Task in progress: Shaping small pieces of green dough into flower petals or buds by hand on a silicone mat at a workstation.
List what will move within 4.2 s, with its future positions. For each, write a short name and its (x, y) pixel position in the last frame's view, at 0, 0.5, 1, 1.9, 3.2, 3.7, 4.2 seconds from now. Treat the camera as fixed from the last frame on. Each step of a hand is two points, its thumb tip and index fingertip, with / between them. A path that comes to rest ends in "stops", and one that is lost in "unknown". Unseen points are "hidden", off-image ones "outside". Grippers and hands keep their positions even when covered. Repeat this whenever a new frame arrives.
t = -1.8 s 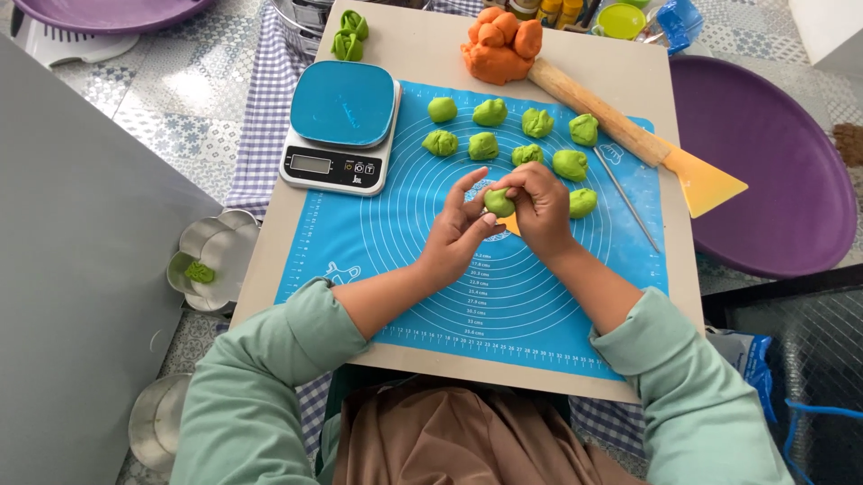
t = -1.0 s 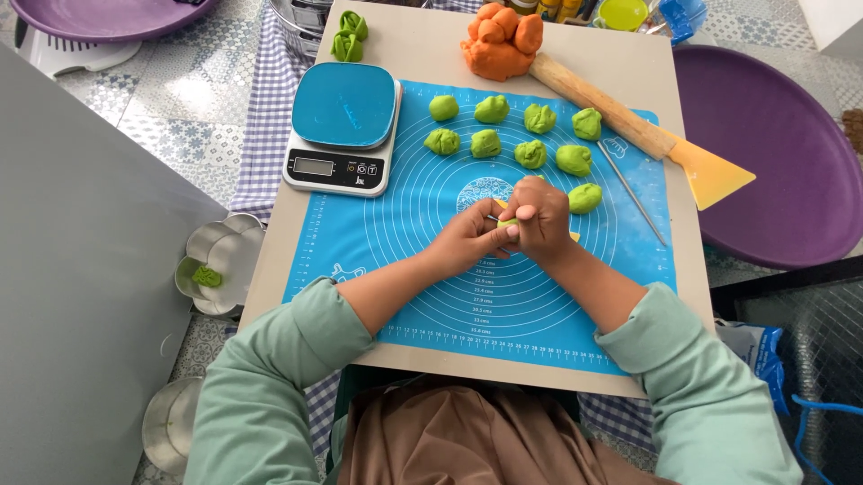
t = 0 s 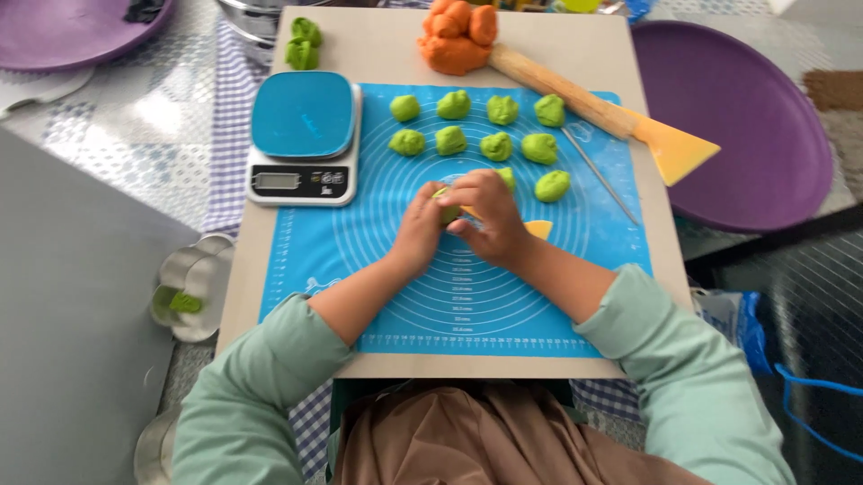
green dough ball: (448, 209) (429, 231) (435, 201) (515, 186) (477, 215) (445, 200) (438, 223)
left hand: (438, 193)/(449, 194) (419, 170)/(426, 217) (395, 183)/(422, 183) (453, 212)/(456, 173) (485, 225)/(478, 202) (422, 188)/(440, 184) (423, 175)/(449, 200)
right hand: (452, 232)/(440, 200) (436, 252)/(420, 187) (432, 236)/(432, 185) (546, 153)/(505, 191) (496, 240)/(470, 179) (438, 218)/(449, 192) (428, 239)/(440, 217)

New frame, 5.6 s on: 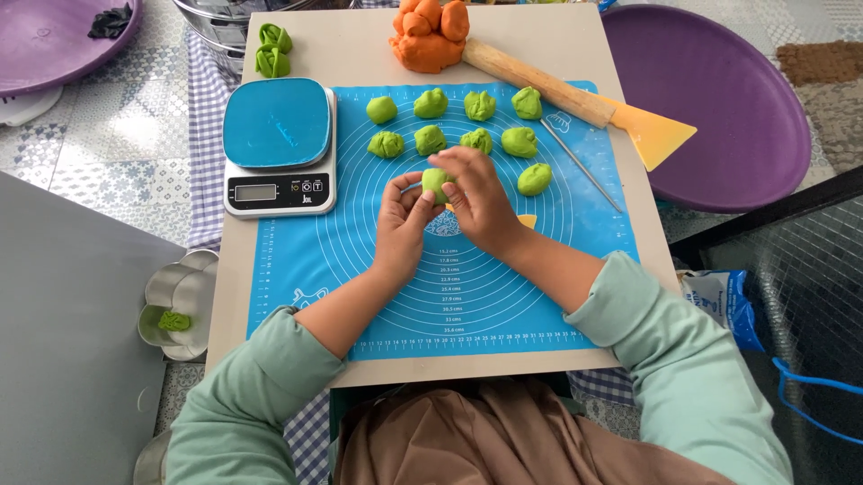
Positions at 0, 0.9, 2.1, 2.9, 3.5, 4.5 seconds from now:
green dough ball: (436, 185) (475, 197) (446, 207) (455, 208) (461, 191) (445, 211)
left hand: (429, 194)/(422, 174) (437, 204)/(447, 185) (451, 211)/(446, 232) (449, 200)/(452, 216) (449, 188)/(436, 220) (451, 204)/(447, 217)
right hand: (447, 183)/(431, 155) (436, 198)/(465, 205) (455, 192)/(458, 220) (455, 205)/(465, 210) (463, 185)/(479, 200) (447, 242)/(454, 204)

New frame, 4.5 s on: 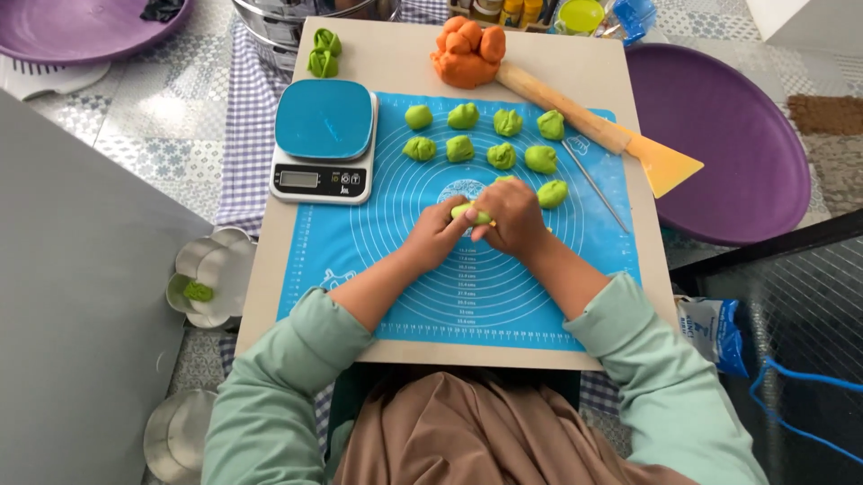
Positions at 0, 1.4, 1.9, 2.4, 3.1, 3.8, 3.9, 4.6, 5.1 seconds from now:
left hand: (477, 209)/(471, 220) (474, 211)/(480, 204) (461, 206)/(479, 198) (479, 219)/(493, 193) (490, 223)/(489, 190) (488, 225)/(483, 183) (489, 225)/(487, 185) (479, 217)/(489, 186) (466, 216)/(488, 189)
right hand: (471, 242)/(479, 209) (461, 223)/(491, 231) (470, 221)/(480, 220) (469, 222)/(487, 229) (490, 207)/(488, 225) (487, 204)/(491, 227) (488, 204)/(493, 226) (498, 214)/(478, 216) (480, 218)/(470, 197)

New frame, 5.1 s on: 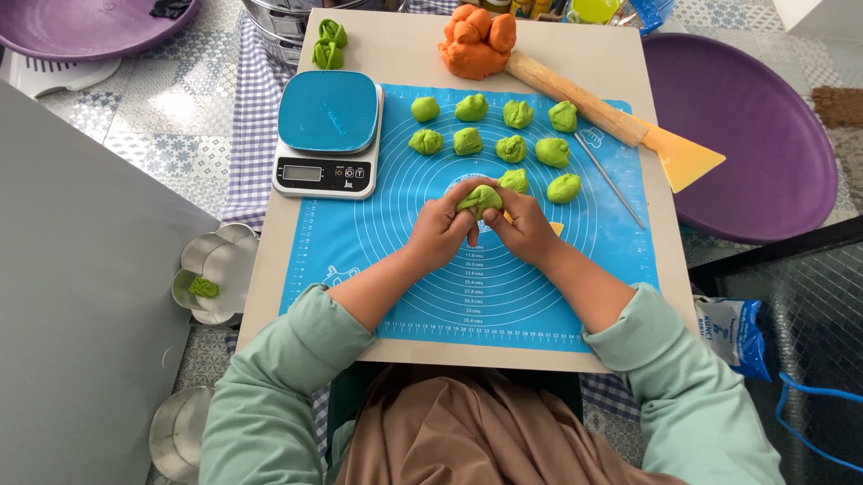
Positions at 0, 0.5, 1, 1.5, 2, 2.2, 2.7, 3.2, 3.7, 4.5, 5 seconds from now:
green dough ball: (480, 201) (492, 198) (494, 210) (477, 211) (493, 210) (494, 210) (475, 206) (496, 203) (493, 213) (491, 208) (479, 208)
left hand: (471, 209)/(494, 181) (485, 224)/(481, 168) (497, 223)/(506, 189) (468, 210)/(494, 197) (492, 242)/(493, 188) (499, 238)/(496, 184) (467, 208)/(481, 196) (512, 248)/(482, 188) (489, 214)/(503, 189) (500, 224)/(499, 180) (480, 201)/(493, 182)
right hand: (485, 211)/(475, 190) (481, 202)/(500, 215) (513, 231)/(488, 240) (498, 209)/(466, 216) (490, 207)/(497, 228) (491, 202)/(502, 230) (472, 224)/(485, 240) (496, 201)/(506, 229) (500, 203)/(503, 238) (489, 206)/(498, 245) (460, 241)/(473, 247)

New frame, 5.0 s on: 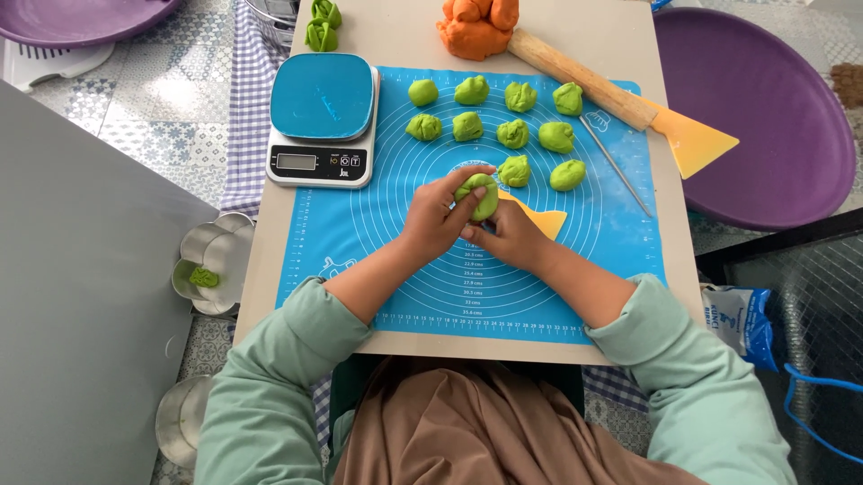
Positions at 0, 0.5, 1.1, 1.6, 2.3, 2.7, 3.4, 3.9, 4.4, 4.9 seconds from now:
green dough ball: (479, 197) (497, 185) (492, 199) (484, 201) (471, 202) (492, 219) (491, 193) (481, 187) (470, 197) (471, 193)
left hand: (479, 190)/(493, 170) (493, 214)/(487, 159) (480, 200)/(499, 166) (488, 202)/(501, 169) (470, 190)/(496, 173) (479, 226)/(511, 182) (497, 208)/(494, 167) (478, 185)/(482, 164) (475, 192)/(486, 178) (484, 198)/(485, 171)
right hand: (460, 231)/(473, 236) (496, 185)/(498, 201) (473, 221)/(491, 220) (484, 203)/(487, 221) (472, 232)/(480, 221) (483, 233)/(493, 238) (514, 203)/(486, 225) (489, 220)/(472, 227) (484, 213)/(483, 235) (480, 204)/(485, 232)

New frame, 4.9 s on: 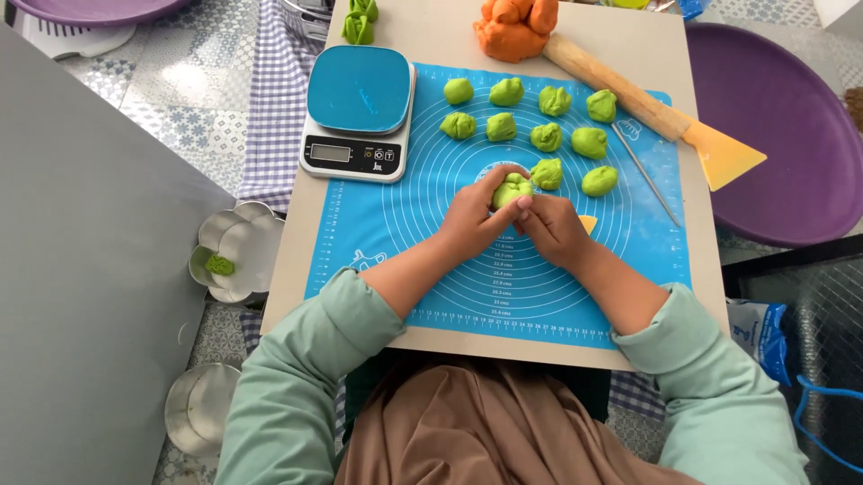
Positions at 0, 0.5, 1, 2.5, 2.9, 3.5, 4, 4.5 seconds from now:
green dough ball: (511, 193) (511, 190) (509, 184) (480, 190) (509, 191) (533, 189) stops
left hand: (528, 198)/(528, 172) (514, 179)/(521, 184) (502, 166)/(520, 168) (475, 186)/(500, 165) (507, 188)/(518, 185) (511, 204)/(534, 196) (526, 204)/(537, 196) (534, 205)/(538, 207)
right hand: (520, 204)/(520, 233) (507, 211)/(520, 234) (507, 207)/(505, 227) (508, 202)/(501, 213) (509, 214)/(512, 166) (538, 179)/(522, 184) (555, 199)/(513, 176) (546, 176)/(533, 204)

